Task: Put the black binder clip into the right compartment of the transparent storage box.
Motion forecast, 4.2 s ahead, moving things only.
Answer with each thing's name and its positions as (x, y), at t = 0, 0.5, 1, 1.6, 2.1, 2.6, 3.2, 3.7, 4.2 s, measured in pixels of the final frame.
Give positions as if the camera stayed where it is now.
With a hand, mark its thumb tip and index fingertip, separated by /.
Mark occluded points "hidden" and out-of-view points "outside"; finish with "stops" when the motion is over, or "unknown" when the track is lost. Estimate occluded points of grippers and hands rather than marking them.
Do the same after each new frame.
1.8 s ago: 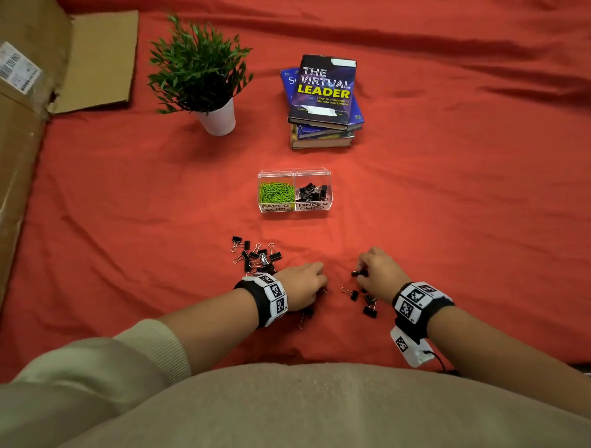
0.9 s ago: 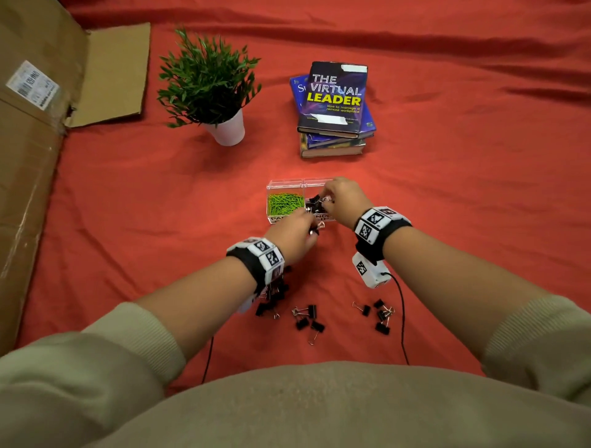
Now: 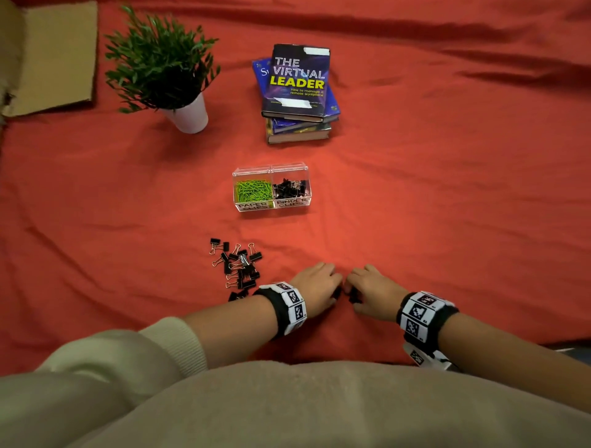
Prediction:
black binder clip: (336, 293) (295, 263) hidden hidden hidden hidden hidden hidden hidden
black binder clip: (353, 292) (342, 268) (289, 183) hidden hidden hidden hidden hidden hidden
black binder clip: (355, 298) (342, 271) (291, 184) hidden hidden hidden hidden hidden hidden
black binder clip: (215, 242) (215, 242) (215, 242) (216, 242) (216, 243) (216, 248) (240, 238) (274, 183) (279, 189)
left hand: (336, 297)/(335, 279) (297, 267)/(302, 255) (245, 263)/(242, 257) (222, 258)/(227, 253) (212, 250)/(216, 231) (220, 250)/(215, 245) (246, 241)/(247, 238) (278, 185)/(280, 182) (271, 192)/(279, 187)
right hand: (354, 305)/(348, 293) (343, 279)/(336, 270) (291, 190)/(286, 186) (265, 259)/(259, 254) (244, 269)/(236, 253) (267, 250)/(267, 249) (284, 200)/(281, 189) (267, 283)/(265, 273) (299, 183)/(301, 175)

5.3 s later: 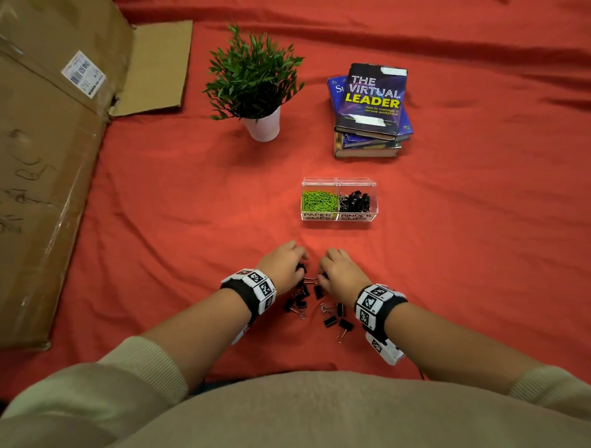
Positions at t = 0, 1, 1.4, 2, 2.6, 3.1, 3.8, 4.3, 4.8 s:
black binder clip: (341, 309) (341, 309) (341, 309) (342, 305) (378, 187) hidden hidden hidden hidden
black binder clip: (345, 324) (345, 324) (345, 324) (345, 324) (345, 324) (345, 324) (348, 318) (350, 314) (366, 300)
left hand: (301, 269)/(306, 260) (317, 237)/(316, 233) (358, 189)/(358, 186) (326, 254)/(330, 247) (303, 278)/(306, 271) (339, 203)/(344, 198) (311, 282)/(308, 271) (309, 290)/(312, 282) (340, 227)/(342, 225)
right hand: (320, 276)/(324, 270) (367, 198)/(363, 199) (381, 209)/(373, 207) (344, 309)/(336, 300) (374, 194)/(374, 187) (367, 213)/(364, 211) (323, 293)/(324, 278) (354, 317)/(347, 307) (363, 303)/(363, 301)

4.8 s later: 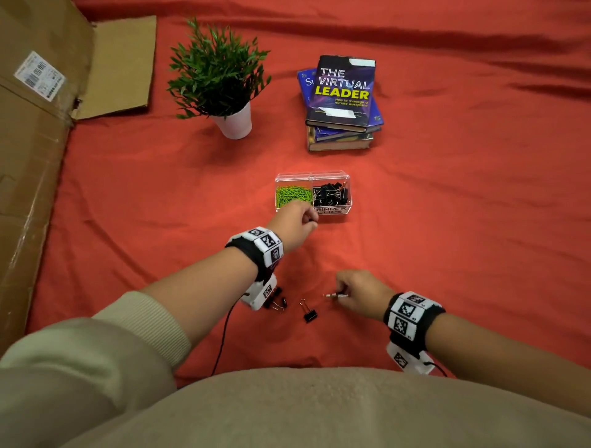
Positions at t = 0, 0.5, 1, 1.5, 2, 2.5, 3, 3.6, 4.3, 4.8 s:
black binder clip: (310, 316) (310, 316) (310, 316) (299, 301) (290, 303) (275, 287) (288, 305) (340, 196) hidden hidden
black binder clip: (341, 293) (342, 180) hidden hidden hidden hidden hidden hidden hidden hidden
black binder clip: (269, 302) (269, 302) (269, 302) (267, 304) (269, 294) (257, 289) (274, 288) (295, 243) hidden hidden
black binder clip: (284, 302) (284, 302) (284, 302) (284, 302) (279, 302) (275, 305) (285, 307) (353, 219) (354, 217) (341, 189)
left hand: (314, 222)/(316, 220) (323, 197)/(322, 192) (280, 262)/(281, 258) (270, 310)/(270, 299) (271, 299)/(281, 283) (260, 291)/(261, 287) (271, 292)/(283, 279) (300, 252)/(298, 243) (333, 190)/(324, 183) (312, 197)/(308, 189)
right hand: (340, 296)/(341, 293) (343, 192)/(345, 187) (311, 255)/(310, 250) (300, 308)/(289, 294) (287, 305)/(285, 299) (278, 308)/(278, 296) (288, 306)/(284, 301) (343, 199)/(345, 194) (349, 226)/(353, 215) (336, 192)/(343, 183)

